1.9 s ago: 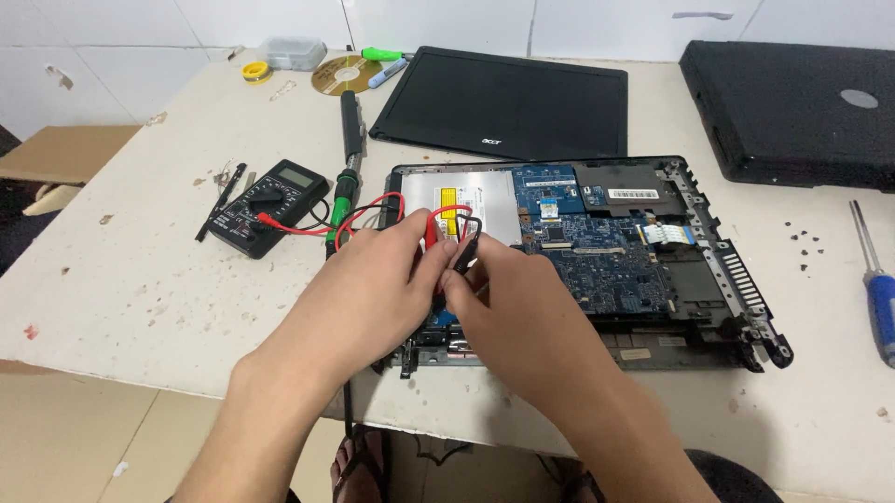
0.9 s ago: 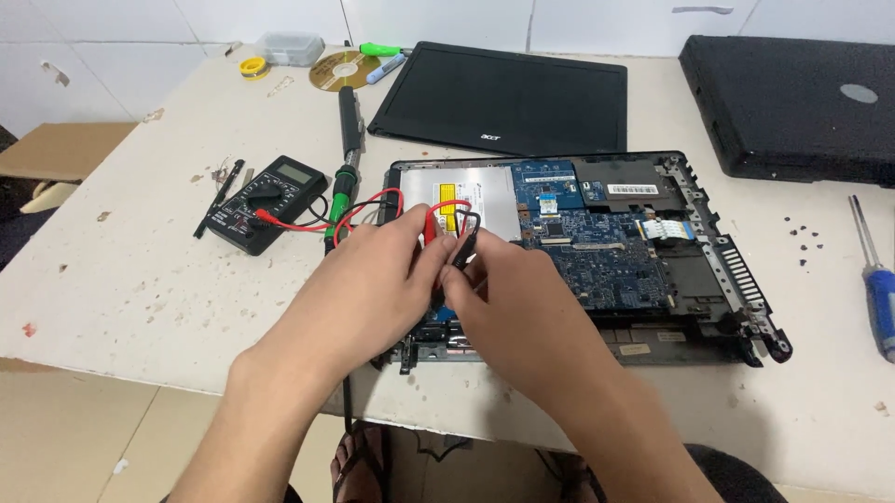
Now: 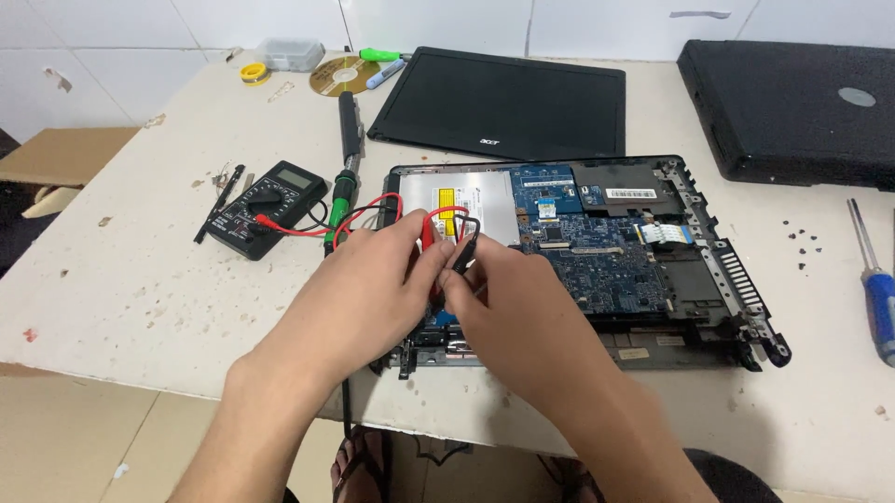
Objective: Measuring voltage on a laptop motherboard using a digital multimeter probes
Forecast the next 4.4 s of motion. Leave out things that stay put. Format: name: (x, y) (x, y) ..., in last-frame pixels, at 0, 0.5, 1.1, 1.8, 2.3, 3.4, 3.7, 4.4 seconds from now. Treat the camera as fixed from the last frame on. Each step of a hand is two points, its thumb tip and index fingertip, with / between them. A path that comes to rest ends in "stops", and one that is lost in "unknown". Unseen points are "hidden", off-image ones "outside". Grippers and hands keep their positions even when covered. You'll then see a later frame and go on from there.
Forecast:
red multimeter probe: (427, 238) (427, 238) (427, 239) (428, 238) (427, 239) (421, 262) stops
right hand: (448, 273)/(463, 307) (452, 270)/(462, 303) (446, 271)/(470, 309) (449, 273)/(465, 302) (447, 270)/(466, 307) (450, 270)/(453, 294) (455, 269)/(454, 290) (459, 267)/(455, 282)

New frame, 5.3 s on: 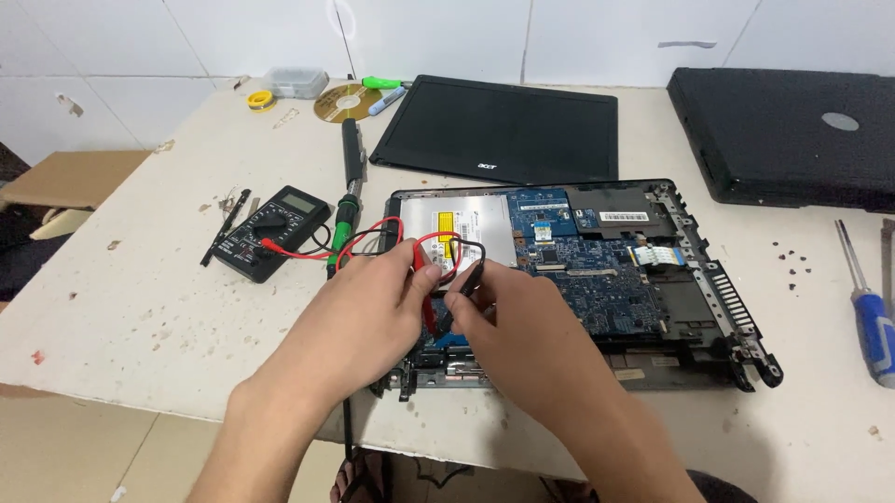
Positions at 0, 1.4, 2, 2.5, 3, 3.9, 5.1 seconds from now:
right hand: (452, 295)/(453, 316) (451, 296)/(461, 325) (452, 295)/(460, 324) (452, 297)/(455, 319) (450, 296)/(453, 316) (449, 295)/(450, 321) (446, 304)/(469, 336)

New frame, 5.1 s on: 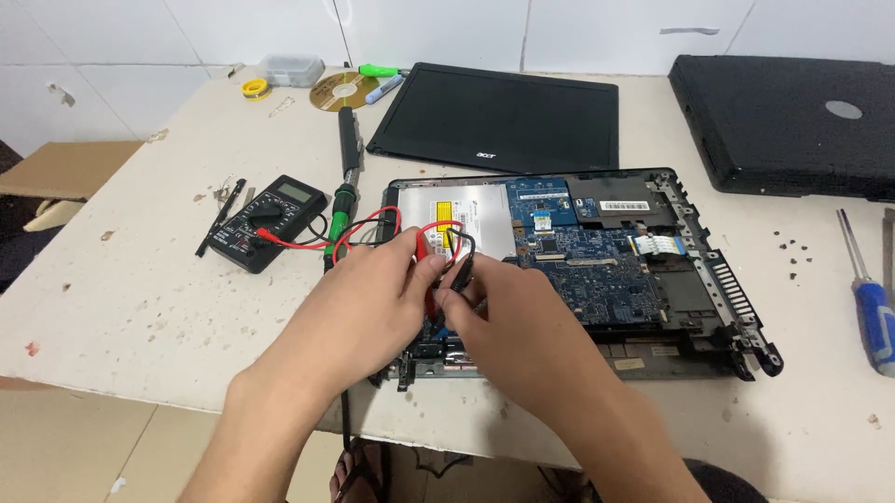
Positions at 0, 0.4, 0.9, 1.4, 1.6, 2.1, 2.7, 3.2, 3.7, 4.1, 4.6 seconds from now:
red multimeter probe: (425, 278) (425, 278) (425, 278) (426, 278) (426, 279) (426, 277) (424, 257) stops

